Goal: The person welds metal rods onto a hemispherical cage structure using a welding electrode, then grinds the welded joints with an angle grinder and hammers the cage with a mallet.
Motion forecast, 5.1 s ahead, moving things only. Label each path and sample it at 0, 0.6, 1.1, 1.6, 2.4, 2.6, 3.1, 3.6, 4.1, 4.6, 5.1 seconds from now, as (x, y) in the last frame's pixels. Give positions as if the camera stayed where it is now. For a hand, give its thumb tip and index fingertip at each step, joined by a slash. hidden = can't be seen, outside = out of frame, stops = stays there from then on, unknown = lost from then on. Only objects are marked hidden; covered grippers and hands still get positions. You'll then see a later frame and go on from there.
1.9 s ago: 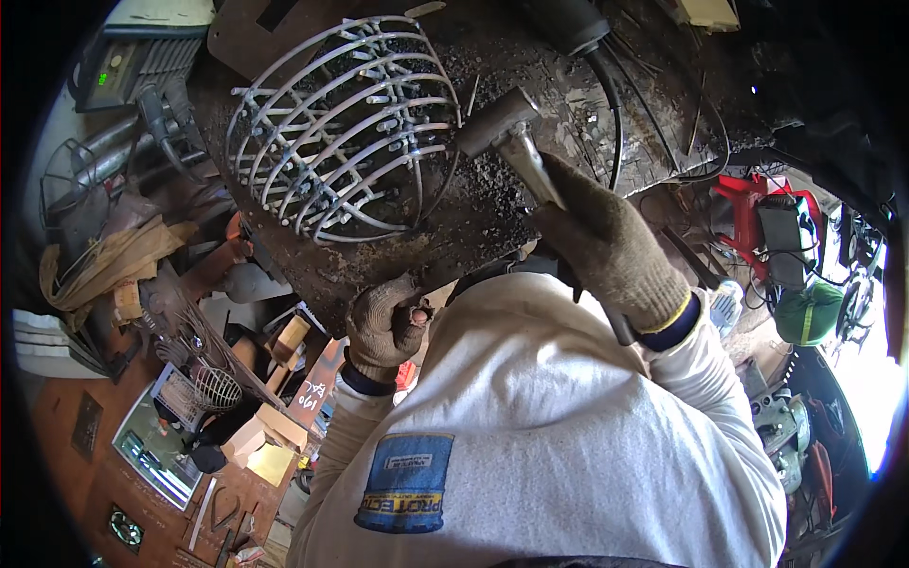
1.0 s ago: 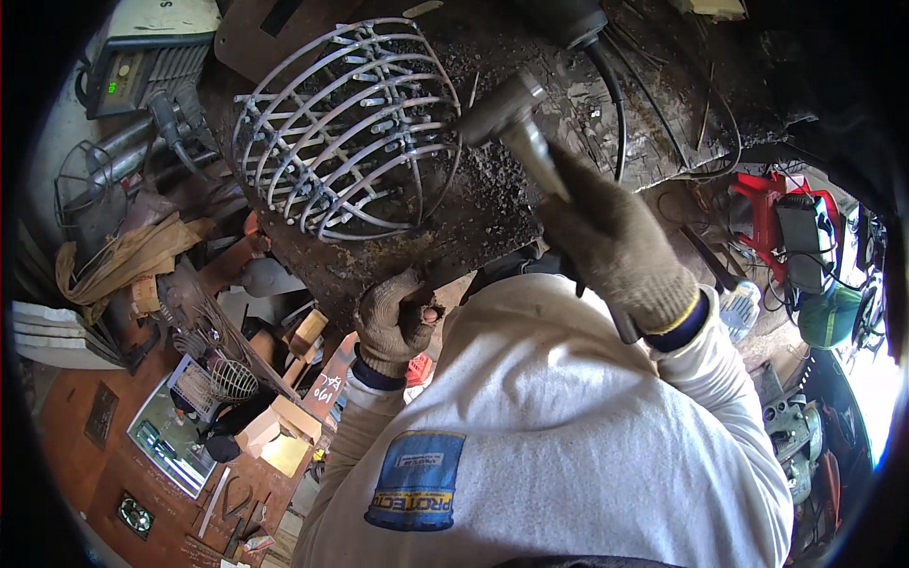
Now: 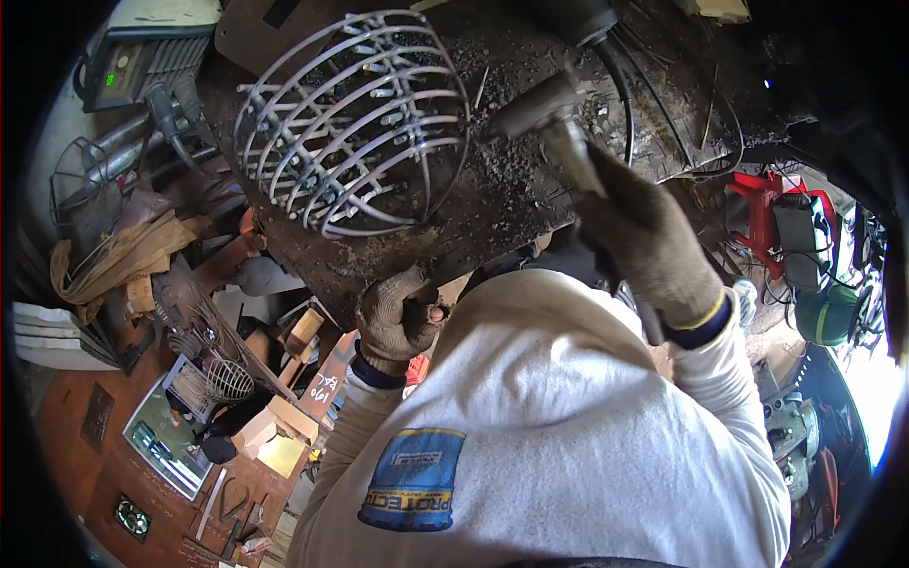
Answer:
metal mallet with steel handle: (571, 153) (613, 220) (590, 284) (447, 309) (382, 300) (389, 277) (390, 260) (370, 301) (362, 316) (373, 311) (388, 296)
left hand: (445, 308)/(423, 270) (447, 300)/(425, 274) (409, 310)/(389, 297) (327, 291)/(320, 279) (317, 291)/(321, 270) (320, 296)/(315, 279) (319, 292)/(311, 272) (319, 284)/(314, 262) (325, 283)/(319, 265) (338, 285)/(322, 269) (318, 290)/(321, 271)
right hand: (586, 206)/(579, 150) (618, 270)/(612, 217) (590, 324)/(600, 270) (465, 331)/(462, 292) (397, 322)/(406, 295) (407, 306)/(410, 279) (405, 286)/(417, 267) (388, 327)/(397, 301) (384, 331)/(396, 312) (396, 335)/(406, 308) (409, 323)/(411, 290)

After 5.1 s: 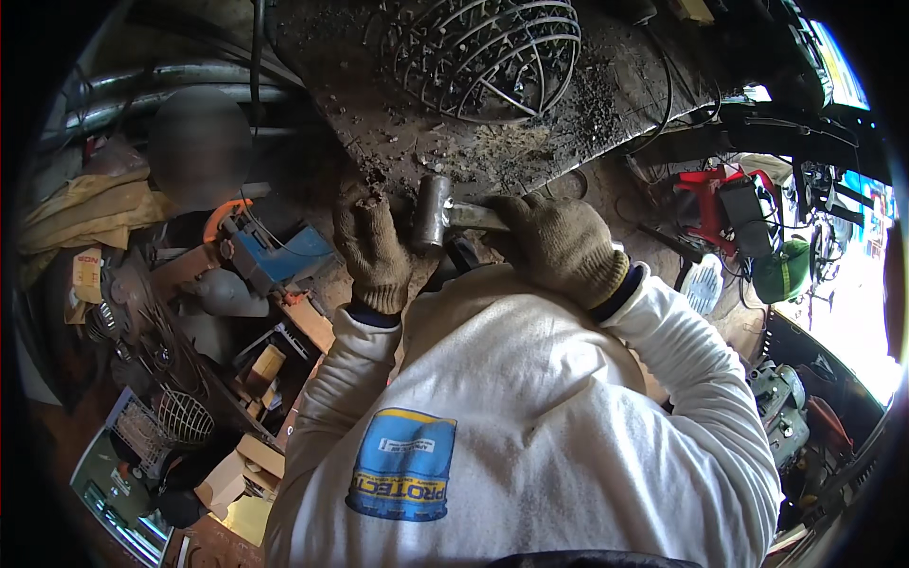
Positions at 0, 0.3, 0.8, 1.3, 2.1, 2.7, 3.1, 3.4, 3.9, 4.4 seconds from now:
metal mallet with steel handle: (469, 216) (539, 209) (654, 192) (667, 171) (670, 163) (655, 193) (642, 226) (653, 203) (404, 197) (344, 124)
left hand: (385, 203)/(384, 188) (400, 199)/(388, 192) (476, 170)/(412, 115) (454, 165)/(370, 136) (420, 179)/(391, 157) (427, 186)/(412, 168) (449, 204)/(432, 190) (589, 279)/(578, 252) (453, 249)/(441, 252) (379, 159)/(356, 170)
right hand: (497, 244)/(496, 208) (546, 243)/(549, 206) (646, 215)/(646, 196) (658, 193)/(655, 169) (664, 184)/(658, 168) (640, 216)/(636, 211) (629, 247)/(625, 241) (637, 224)/(612, 196) (565, 252)/(549, 223) (606, 248)/(595, 234)

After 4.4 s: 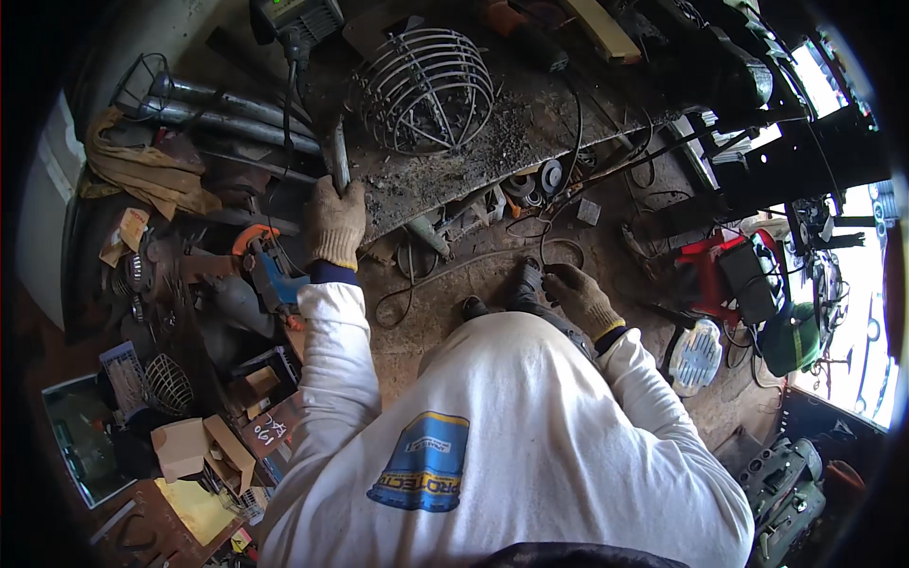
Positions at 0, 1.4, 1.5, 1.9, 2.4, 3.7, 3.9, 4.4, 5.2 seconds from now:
left hand: (354, 183)/(341, 192) (377, 214)/(344, 195) (379, 216)/(346, 194) (380, 146)/(349, 122) (419, 115)/(369, 57) (446, 172)/(411, 100) (452, 173)/(404, 102) (439, 202)/(436, 186) (419, 200)/(416, 190)
right hand: (549, 280)/(545, 271) (542, 281)/(546, 267) (541, 280)/(545, 266) (542, 280)/(546, 268) (556, 240)/(556, 236) (548, 240)/(551, 236) (546, 242)/(548, 235) (577, 219)/(568, 211) (582, 90)/(589, 86)

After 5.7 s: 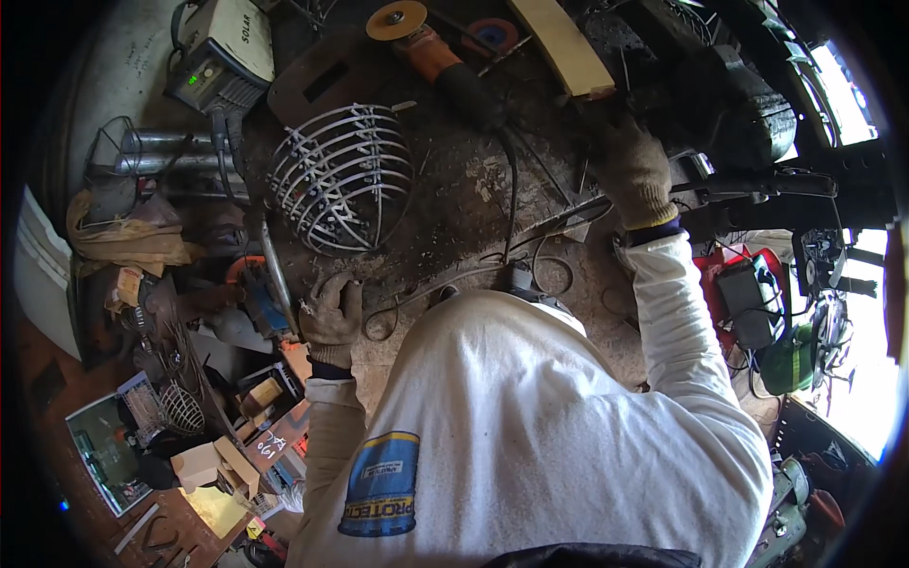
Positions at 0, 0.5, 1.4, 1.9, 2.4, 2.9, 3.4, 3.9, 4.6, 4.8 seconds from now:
orange and black angle grinder: (446, 71) (446, 71) (446, 71) (446, 71) (446, 71) (446, 71) (446, 71) (446, 71) (434, 60) (464, 54)
curved metal rod: hidden hidden (456, 97) (362, 210) (366, 209) (438, 172) hidden hidden hidden hidden
left hand: (351, 284)/(348, 275) (357, 282)/(351, 273) (369, 281)/(356, 257) (354, 274)/(346, 269) (351, 260)/(347, 260) (373, 278)/(371, 269) (374, 283)/(372, 272) (375, 281)/(372, 271) (478, 206)/(473, 183) (475, 193)/(465, 174)
right hand: (594, 143)/(593, 126) (546, 134)/(549, 126) (541, 154)/(511, 164) (416, 232)/(417, 221) (409, 222)/(416, 213) (489, 217)/(490, 209) (615, 157)/(618, 143) (602, 159)/(593, 140) (439, 102)/(468, 69) (468, 104)/(486, 78)

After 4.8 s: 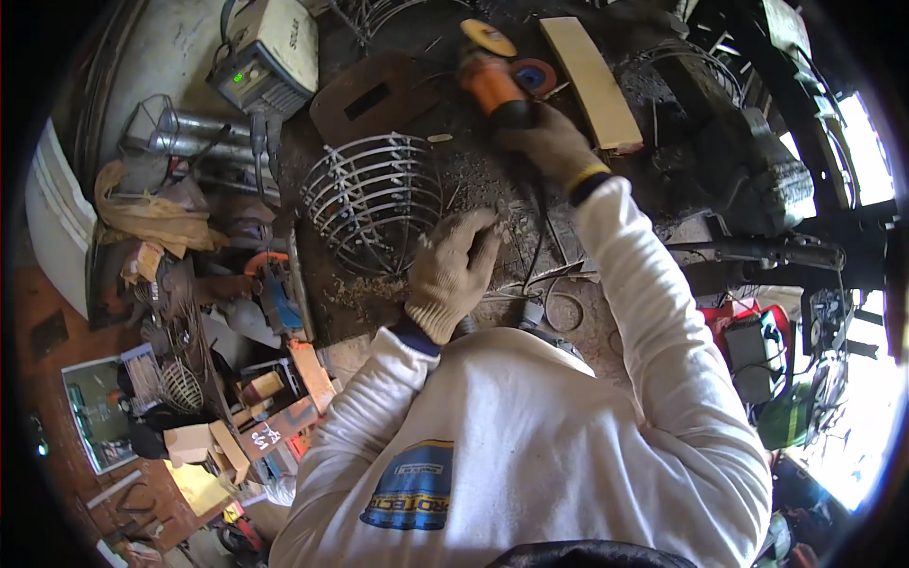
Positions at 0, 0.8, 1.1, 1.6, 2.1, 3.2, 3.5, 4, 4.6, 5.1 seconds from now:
orange and black angle grinder: (500, 97) (618, 130) (591, 130) (559, 125) (468, 152) (497, 127) (497, 134) (485, 133) (493, 140) (493, 140)
curved metal rod: hidden hidden (432, 80) (389, 26) (266, 198) (312, 257) (310, 259) (362, 238) (377, 223) (388, 229)
left hand: (495, 237)/(489, 217) (487, 129)/(481, 126) (480, 118)/(473, 113) (312, 96)/(319, 85) (234, 313)/(242, 282) (291, 348)/(294, 326) (295, 350)/(299, 328) (351, 322)/(356, 309) (358, 286)/(348, 278) (368, 288)/(362, 282)
right hand: (499, 148)/(518, 121) (617, 194)/(627, 153) (596, 194)/(605, 164) (561, 189)/(580, 153) (470, 207)/(481, 180) (503, 175)/(532, 130) (503, 182)/(531, 141) (494, 172)/(517, 124) (444, 243)/(454, 235) (451, 251)/(464, 245)

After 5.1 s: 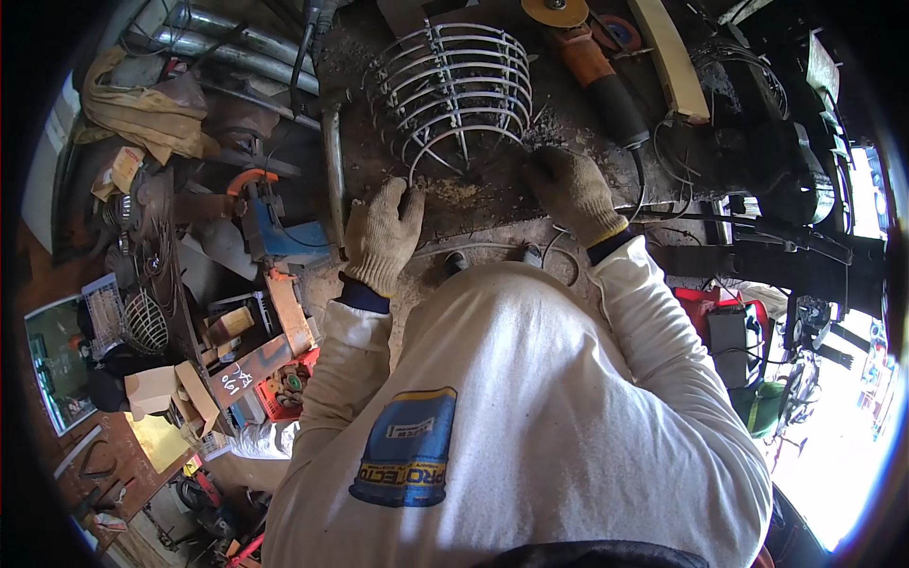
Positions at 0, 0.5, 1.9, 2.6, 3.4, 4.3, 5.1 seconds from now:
orange and black angle grinder: (594, 71) (590, 66) (675, 198) (651, 194) (588, 235) (560, 225) (562, 222)
curved metal rod: (466, 128) outside (406, 17) (406, 17) hidden hidden hidden
left hand: (416, 193)/(405, 187) (320, 68)/(325, 81) (583, 328)/(630, 278) (648, 312)/(634, 235) (662, 337)/(669, 313) (642, 314)/(660, 291) (644, 322)/(656, 294)
right hand: (528, 166)/(535, 165) (588, 99)/(607, 76) (717, 235)/(640, 154) (684, 203)/(644, 179) (570, 280)/(581, 227) (546, 269)/(554, 222) (555, 268)/(554, 220)

